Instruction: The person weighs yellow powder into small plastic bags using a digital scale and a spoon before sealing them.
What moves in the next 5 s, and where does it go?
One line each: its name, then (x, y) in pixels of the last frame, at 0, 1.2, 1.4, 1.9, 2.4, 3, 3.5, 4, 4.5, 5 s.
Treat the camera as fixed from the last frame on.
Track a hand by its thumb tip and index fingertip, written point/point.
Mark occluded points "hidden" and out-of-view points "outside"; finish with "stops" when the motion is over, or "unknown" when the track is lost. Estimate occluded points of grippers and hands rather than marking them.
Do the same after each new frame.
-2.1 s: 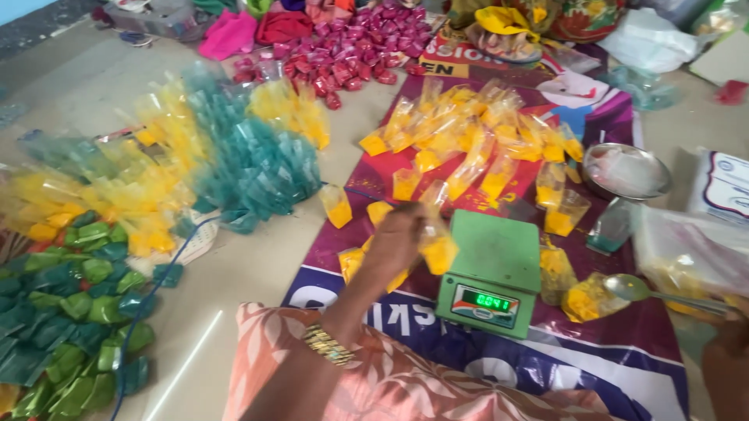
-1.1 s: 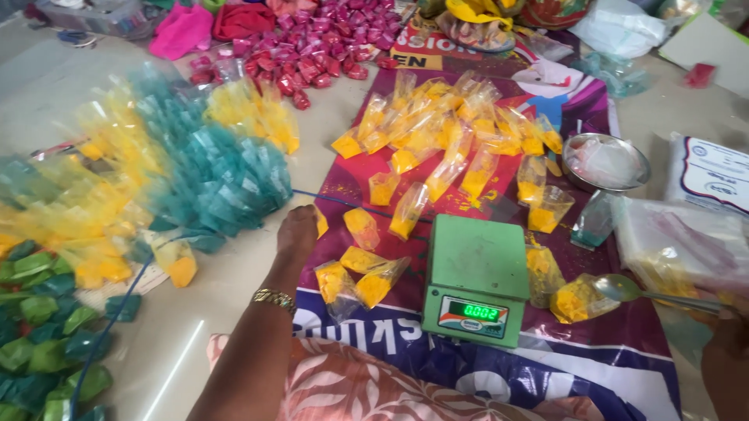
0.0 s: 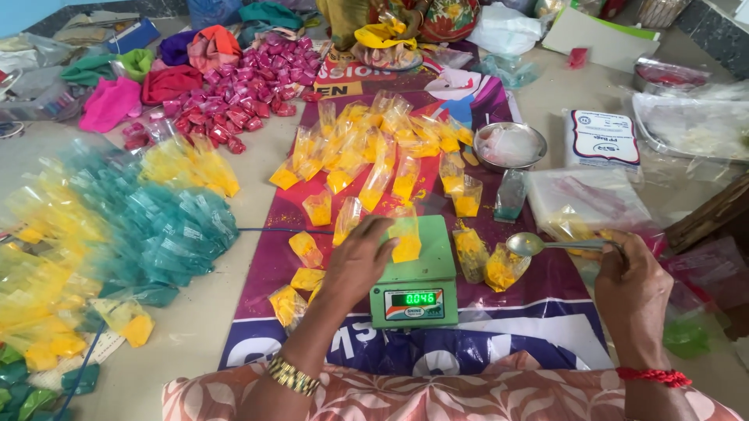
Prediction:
metal spoon: (559, 244) (410, 201) (396, 204) (388, 215) (416, 215) (474, 215) (561, 243) (552, 243) (527, 205) (389, 202)
left hand: (396, 243)/(389, 226) (382, 276)/(372, 254) (392, 278)/(381, 253) (394, 281)/(382, 254) (394, 282)/(383, 254) (392, 281)/(383, 257) (386, 280)/(378, 259) (383, 280)/(376, 262) (384, 283)/(378, 264) (395, 284)/(388, 262)
right hand: (612, 248)/(608, 237) (451, 199)/(435, 176) (418, 207)/(399, 185) (405, 211)/(391, 195) (452, 201)/(442, 189) (535, 216)/(528, 211) (609, 250)/(603, 238) (599, 253)/(593, 239) (587, 220)/(584, 211) (419, 202)/(394, 181)

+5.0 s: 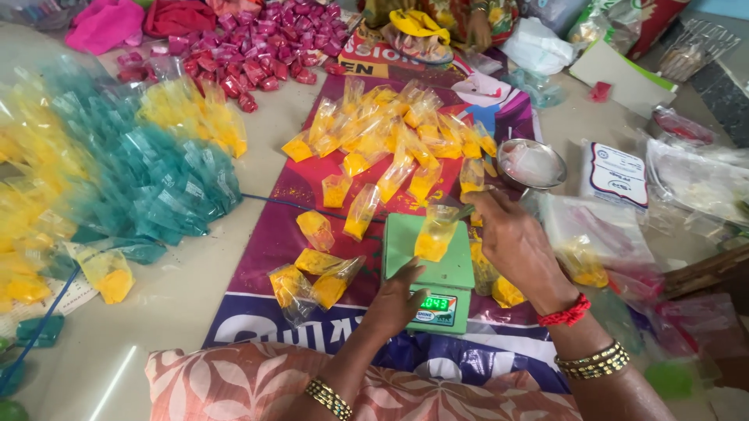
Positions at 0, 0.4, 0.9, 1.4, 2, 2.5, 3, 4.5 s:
metal spoon: (462, 212) (453, 224) (491, 218) (576, 253) (604, 279) (605, 282) (593, 273) (586, 279)
left hand: (425, 291)/(421, 267) (428, 292)/(423, 265) (426, 291)/(422, 266) (420, 283)/(416, 263) (413, 283)/(411, 264) (411, 284)/(410, 265) (415, 265)/(410, 240) (317, 233)/(319, 224)
right hand: (495, 218)/(475, 191) (483, 221)/(464, 200) (542, 213)/(532, 201) (641, 278)/(639, 269) (670, 298)/(665, 290) (660, 296)/(656, 285) (630, 294)/(625, 274) (642, 296)/(640, 293)

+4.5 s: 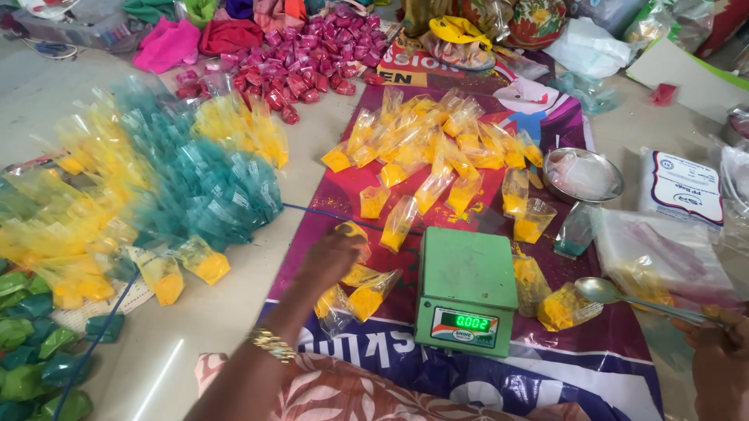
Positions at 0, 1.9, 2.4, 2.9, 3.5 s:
small clear bag of yellow powder: (355, 240) (337, 242) (441, 238) (469, 256) (452, 247)
left hand: (349, 247)/(351, 238) (345, 232)/(339, 229) (441, 221)/(440, 222) (487, 248)/(474, 240) (355, 250)/(361, 247)

